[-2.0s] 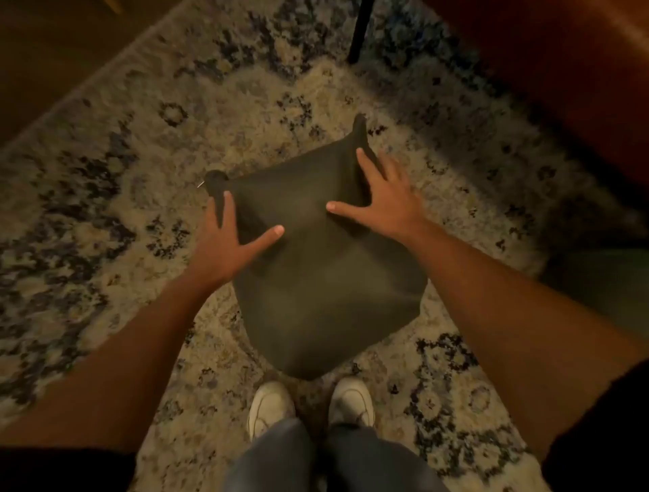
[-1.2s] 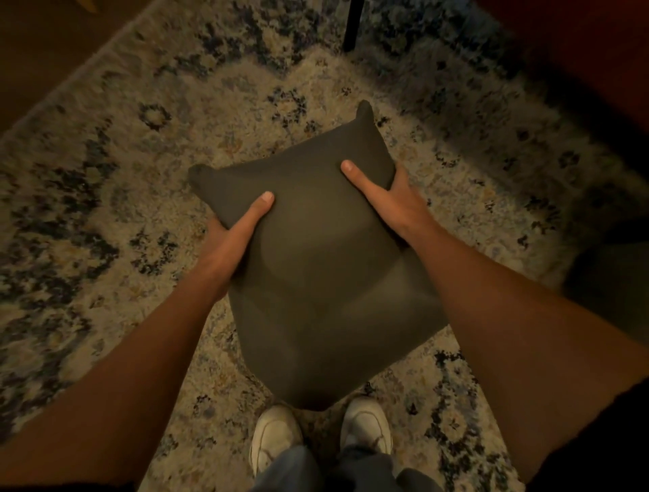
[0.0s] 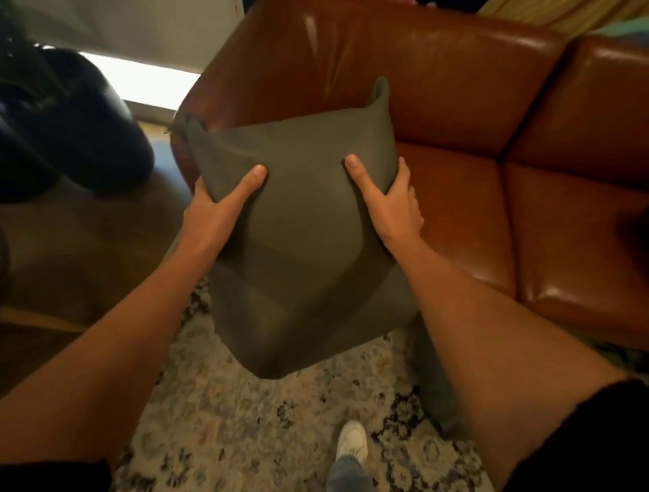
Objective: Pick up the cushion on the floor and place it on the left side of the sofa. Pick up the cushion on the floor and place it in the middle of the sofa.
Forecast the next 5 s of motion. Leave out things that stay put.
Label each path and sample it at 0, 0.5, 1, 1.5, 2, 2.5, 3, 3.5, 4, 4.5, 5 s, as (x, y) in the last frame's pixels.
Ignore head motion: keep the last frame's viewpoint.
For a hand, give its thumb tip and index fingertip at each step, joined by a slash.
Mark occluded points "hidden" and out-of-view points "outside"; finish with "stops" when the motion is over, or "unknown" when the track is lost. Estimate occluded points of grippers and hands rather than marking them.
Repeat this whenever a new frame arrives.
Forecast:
gray-green cushion with pointed corners: (302, 235) (365, 151) (371, 114) (365, 119) (352, 130) (356, 136) (352, 141) (343, 142) stops
left hand: (255, 166)/(215, 162) (358, 45)/(317, 57) (371, 18)/(344, 23) (365, 41)/(342, 42) (348, 53)/(327, 55) (350, 54)/(329, 53) (352, 45)/(323, 45) (374, 48)/(342, 28) (433, 77)/(419, 48) (534, 165)/(532, 135) outside/(631, 254)
right hand: (353, 157)/(400, 153) (434, 54)/(473, 70) (424, 36)/(459, 51) (404, 54)/(438, 61) (389, 67)/(425, 71) (390, 65)/(424, 73) (393, 62)/(422, 74) (401, 65)/(434, 65) (459, 79)/(497, 73) (560, 183)/(604, 187) outside

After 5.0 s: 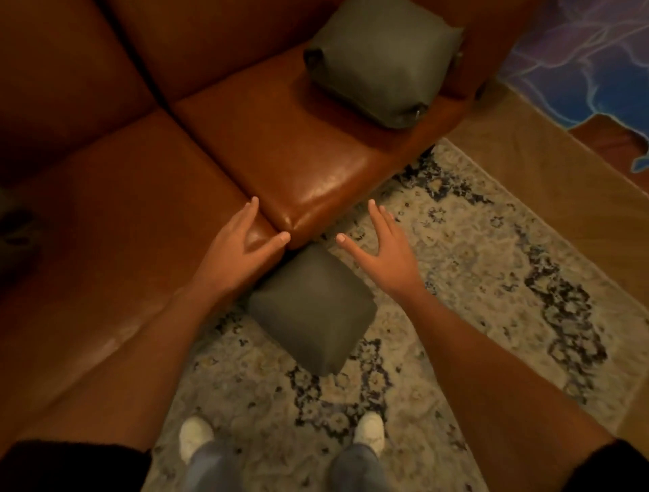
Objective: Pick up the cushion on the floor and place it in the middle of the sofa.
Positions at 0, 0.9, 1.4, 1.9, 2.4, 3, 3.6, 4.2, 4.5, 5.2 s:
gray-green square cushion: (312, 307) (312, 307) (312, 307) (311, 311) (312, 313) (296, 295) (180, 157) (153, 111) (164, 90) (183, 111)
left hand: (286, 233)/(255, 191) (343, 248)/(306, 230) (314, 297)/(282, 295) (297, 306)/(261, 314) (300, 304)/(261, 317) (279, 285)/(213, 302) (80, 82)/outside outside (68, 3)/outside (124, 51)/(42, 43)
right hand: (338, 233)/(371, 195) (359, 241)/(363, 209) (334, 272)/(334, 246) (319, 277)/(328, 251) (322, 279)/(332, 255) (316, 247)/(330, 212) (168, 16)/outside outside outside (159, 19)/outside

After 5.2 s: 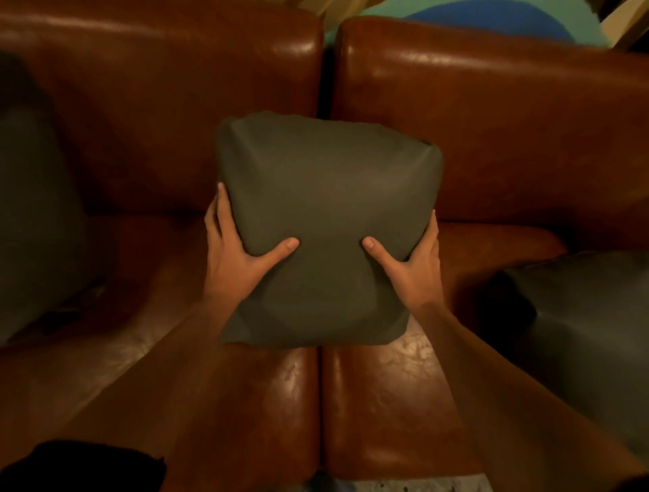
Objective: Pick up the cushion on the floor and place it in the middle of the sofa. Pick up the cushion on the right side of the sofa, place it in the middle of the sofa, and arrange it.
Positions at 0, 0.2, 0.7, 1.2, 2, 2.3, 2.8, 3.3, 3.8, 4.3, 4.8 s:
gray-green square cushion: (324, 231) (298, 221) (291, 224) (289, 224) (278, 233) stops
gray-green cushion with tucked corners: (583, 335) (583, 335) (583, 335) (583, 335) (583, 335) (583, 335) (583, 335) (583, 335) (583, 335) (581, 349) (581, 349)
left hand: (296, 241)/(218, 181) (264, 236)/(184, 178) (253, 239)/(177, 188) (252, 228)/(174, 180) (350, 216)/(306, 131) (476, 221)/(445, 132) outside outside outside/(641, 280) (610, 339)/(522, 320) (609, 317)/(520, 316)
right hand: (364, 240)/(430, 202) (339, 241)/(404, 197) (325, 234)/(400, 192) (330, 233)/(405, 188) (413, 204)/(498, 149) (559, 236)/(645, 189) outside outside outside outside outside

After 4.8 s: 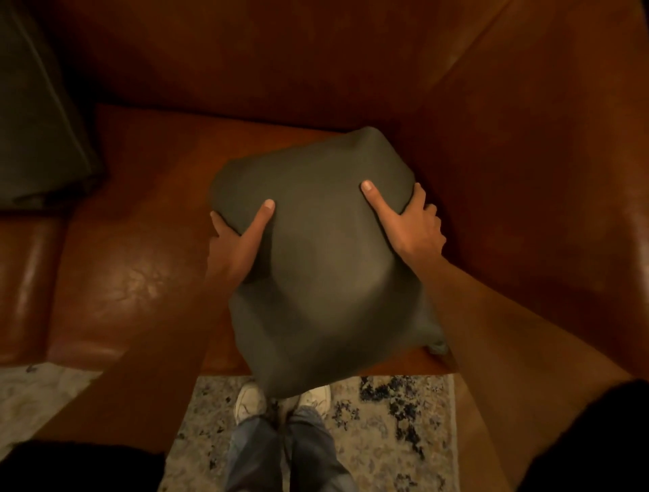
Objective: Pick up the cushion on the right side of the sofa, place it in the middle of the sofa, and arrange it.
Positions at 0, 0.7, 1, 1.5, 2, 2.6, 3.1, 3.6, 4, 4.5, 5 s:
gray-green cushion with tucked corners: (322, 259) (219, 110) (181, 74) (194, 76) (191, 84) (215, 94) (219, 102) (219, 102) (218, 97) (218, 102) (217, 93)
left hand: (266, 201)/(212, 206) (109, 27)/(21, 2) (74, 4)/outside (118, 66)/(32, 15) (116, 80)/(32, 28) (140, 82)/(61, 23) (143, 14)/outside (250, 29)/outside (264, 47)/outside (268, 59)/outside (266, 52)/outside
right hand: (366, 182)/(418, 181) (275, 33)/(364, 40) (226, 24)/(316, 37) (212, 53)/(308, 62) (215, 69)/(310, 71) (242, 73)/(332, 80) outside outside (300, 19)/(300, 34) (310, 34)/(313, 41) outside

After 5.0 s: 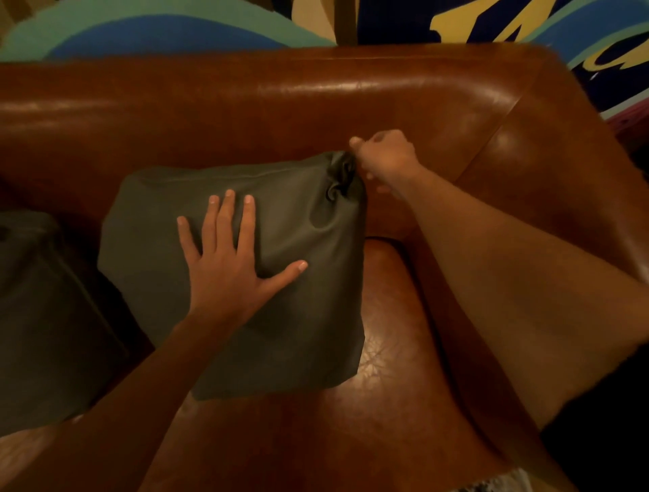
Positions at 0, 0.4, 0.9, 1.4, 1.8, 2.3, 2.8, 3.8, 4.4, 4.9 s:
gray-green cushion with tucked corners: (248, 276) (248, 278) (247, 278) (250, 278) (251, 278) (251, 278) (249, 275) (234, 273) stops
left hand: (299, 259)/(243, 201) (301, 258)/(247, 201) (300, 258)/(245, 200) (300, 261)/(246, 202) (274, 244)/(227, 197) (106, 230)/(114, 221) (140, 212)/(152, 204) (93, 180)/(94, 181) (103, 175)/(109, 163) (113, 188)/(101, 162)
right hand: (345, 138)/(357, 150) (330, 173)/(351, 167) (353, 163)/(361, 150) (376, 131)/(377, 137) (362, 122)/(370, 117) (183, 187)/(210, 174) (126, 215)/(171, 164) (140, 212)/(182, 166) (143, 212)/(184, 165) (168, 205)/(205, 165)

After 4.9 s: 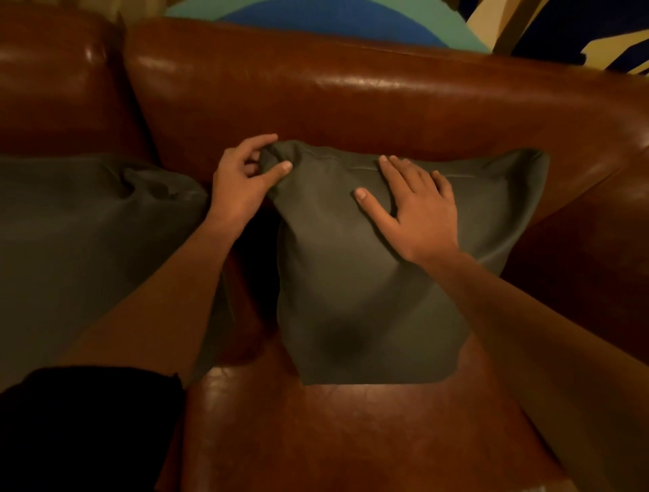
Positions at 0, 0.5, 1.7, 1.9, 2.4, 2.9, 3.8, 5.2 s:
gray-green cushion with tucked corners: (385, 264) (382, 263) (389, 272) (389, 272) (389, 272) (361, 277) (360, 275) (372, 278)
left hand: (288, 163)/(277, 135) (311, 126)/(260, 120) (355, 274)/(323, 226) (335, 301)/(289, 267) (311, 350)/(276, 326) (295, 350)/(293, 338) (289, 359)/(292, 365) (282, 373)/(280, 373)
right hand: (361, 189)/(381, 153) (338, 189)/(349, 152) (416, 256)/(415, 215) (411, 263)/(415, 218) (320, 342)/(304, 314) (287, 362)/(256, 334) (287, 372)/(266, 337) (299, 378)/(272, 343)

